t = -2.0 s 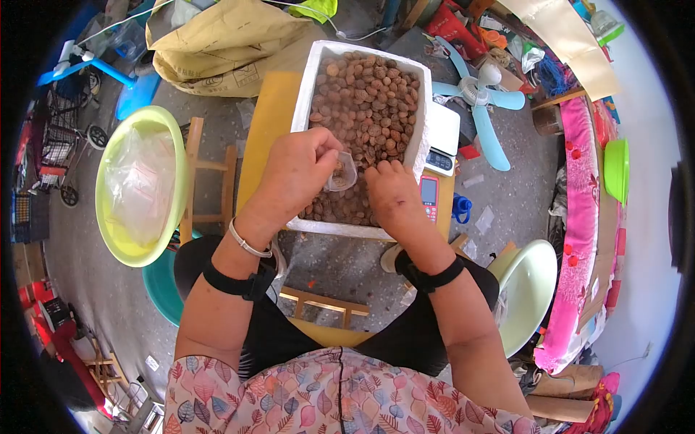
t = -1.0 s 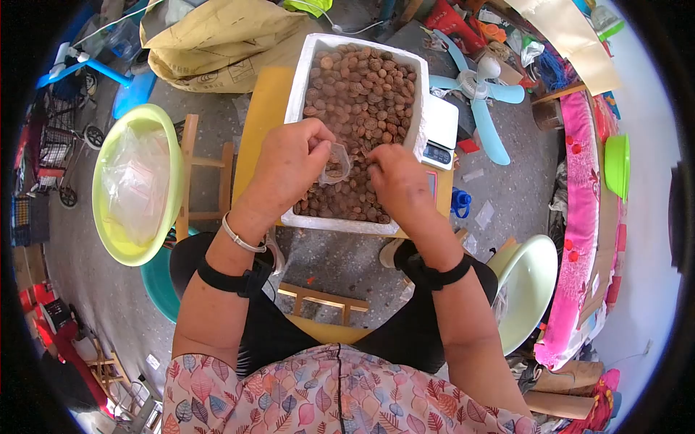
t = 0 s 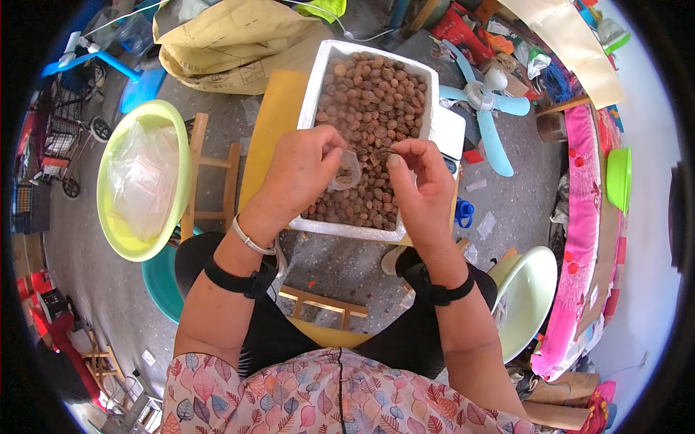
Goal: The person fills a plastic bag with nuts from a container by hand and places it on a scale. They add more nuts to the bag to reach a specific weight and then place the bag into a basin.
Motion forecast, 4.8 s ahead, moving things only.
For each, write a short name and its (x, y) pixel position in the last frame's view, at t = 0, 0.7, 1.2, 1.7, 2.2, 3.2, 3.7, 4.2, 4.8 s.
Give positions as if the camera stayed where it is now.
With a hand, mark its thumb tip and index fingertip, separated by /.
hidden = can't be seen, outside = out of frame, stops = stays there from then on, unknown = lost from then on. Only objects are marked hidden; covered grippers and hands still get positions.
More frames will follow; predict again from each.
small clear plastic zip bag: (345, 170) (346, 171) (346, 172) (344, 171) (347, 168) (358, 182) stops
left hand: (338, 151)/(338, 145) (338, 152)/(339, 151) (338, 153)/(339, 151) (338, 152)/(339, 149) (339, 166)/(336, 157) (345, 168)/(341, 165) stops
right hand: (388, 160)/(392, 152) (384, 195)/(377, 188) (377, 196)/(373, 187) (372, 182)/(373, 165) (357, 166)/(364, 168) (385, 207)/(383, 204) (393, 180)/(389, 169) (394, 185)/(393, 178) (399, 189)/(397, 180)

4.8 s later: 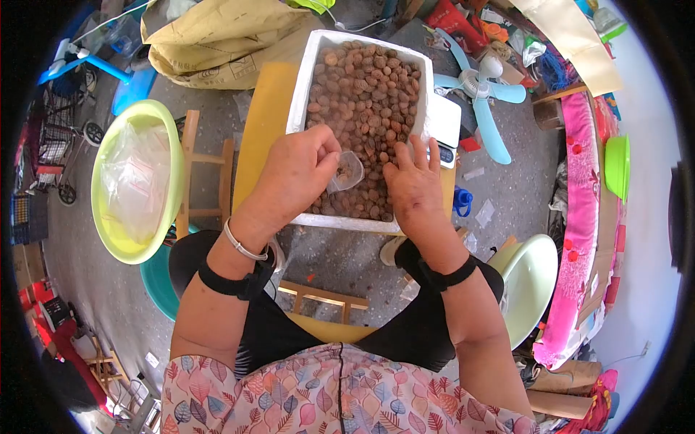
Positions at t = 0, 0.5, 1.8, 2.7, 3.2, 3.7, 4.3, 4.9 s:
right hand: (396, 179)/(393, 169) (398, 180)/(394, 169) (395, 142)/(393, 127) (386, 140)/(380, 129) (377, 134)/(381, 125) (419, 120)/(423, 110) (382, 134)/(377, 121) (373, 140)/(377, 125)

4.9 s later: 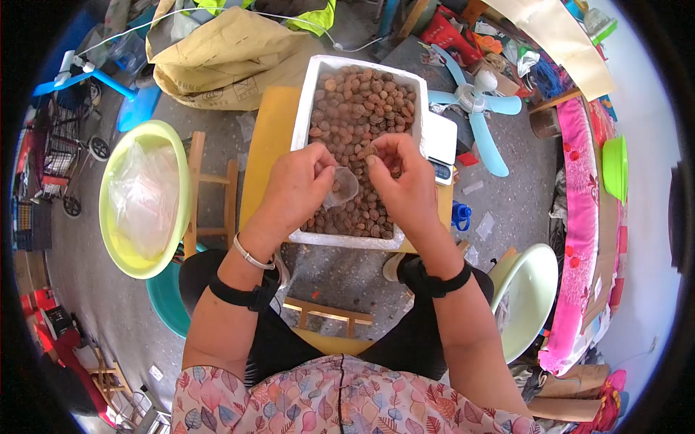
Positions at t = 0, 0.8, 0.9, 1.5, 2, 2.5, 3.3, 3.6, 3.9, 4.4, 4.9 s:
small clear plastic zip bag: (342, 187) (343, 181) (340, 184) (361, 158) (365, 160) (396, 150) (438, 132) (432, 138) stops
left hand: (330, 170)/(328, 168) (329, 161)/(327, 162) (334, 158)/(333, 161) (329, 131)/(360, 134) (333, 138)/(357, 142) (332, 136)/(357, 140) (342, 136)/(368, 145) (346, 139)/(370, 147) (350, 140)/(373, 148) stops
right hand: (371, 164)/(375, 150) (345, 195)/(355, 168) (349, 184)/(356, 167) (396, 150)/(392, 142) (396, 149)/(393, 143) (429, 135)/(426, 132) (452, 128)/(453, 127) (449, 137)/(450, 140) (461, 132)/(459, 141) (475, 137)/(473, 145) (475, 137)/(473, 145)

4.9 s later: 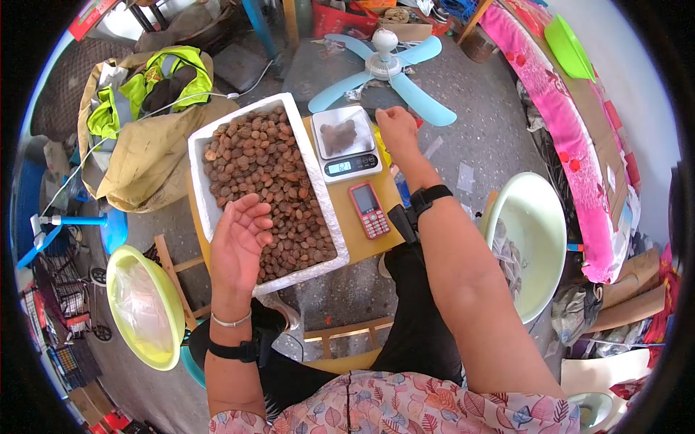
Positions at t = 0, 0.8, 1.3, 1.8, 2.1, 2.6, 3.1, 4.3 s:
right hand: (378, 110)/(385, 116) (378, 113)/(381, 119) (364, 123)/(363, 124) (364, 133)/(361, 126) (362, 131)/(356, 122) (361, 135)/(358, 124) (381, 118)/(382, 116) (366, 124)/(370, 123)

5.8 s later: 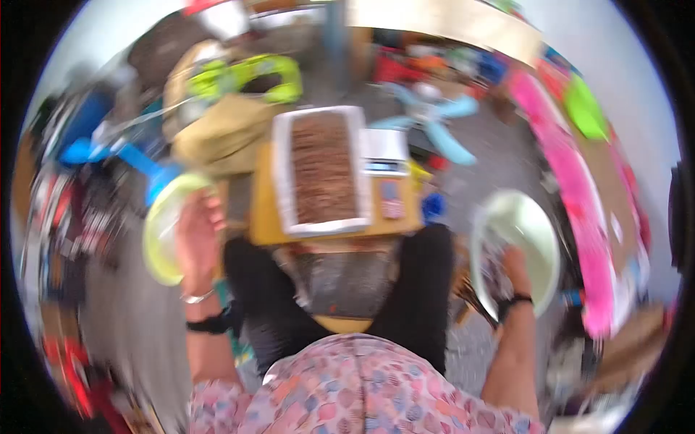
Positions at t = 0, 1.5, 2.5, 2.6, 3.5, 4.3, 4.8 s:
small clear plastic zip bag: hidden (172, 259) (303, 285) (300, 293) (311, 292) (310, 233) (307, 179)
left hand: (189, 200)/(205, 192) (168, 255)/(172, 252) (293, 285)/(288, 272) (292, 277)/(289, 264) (296, 273)/(293, 262) (295, 224)/(298, 218) (305, 179)/(303, 172)
right hand: (503, 262)/(504, 255) (381, 240)/(382, 241) (319, 284)/(326, 287) (317, 290)/(324, 292) (328, 287)/(331, 288) (326, 226)/(327, 222) (312, 182)/(315, 178)

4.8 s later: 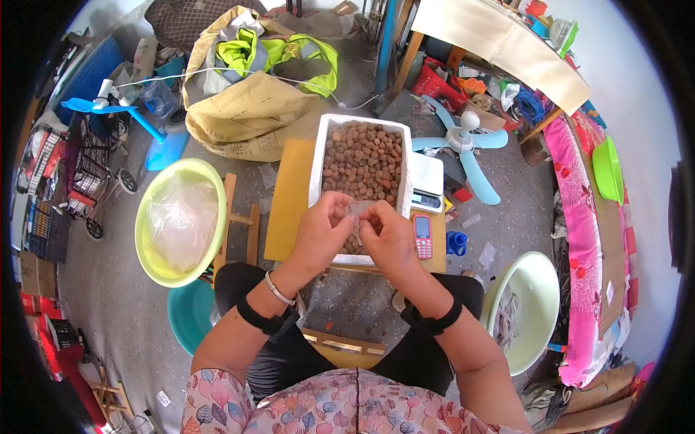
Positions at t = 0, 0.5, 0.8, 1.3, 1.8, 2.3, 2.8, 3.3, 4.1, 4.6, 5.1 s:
small clear plastic zip bag: (356, 217) (356, 195) (338, 196) (344, 204) (360, 205) (342, 201) (345, 202) (351, 203) (367, 206) (373, 209) (376, 212)
left hand: (353, 217)/(351, 205) (351, 191)/(354, 189) (333, 180)/(334, 181) (342, 187)/(341, 189) (357, 192)/(357, 191) (339, 183)/(337, 185) (341, 185)/(341, 189) (349, 190)/(349, 190) (357, 197)/(358, 195) (349, 205)/(349, 201) (342, 212)/(347, 206)
right hand: (363, 223)/(366, 218) (370, 196)/(372, 191) (389, 185)/(392, 183) (369, 210)/(371, 202) (367, 207)/(375, 198) (384, 194)/(386, 187) (362, 214)/(357, 207) (367, 193)/(367, 188) (376, 204)/(382, 199) (377, 206)/(381, 205) (381, 211)/(382, 209)

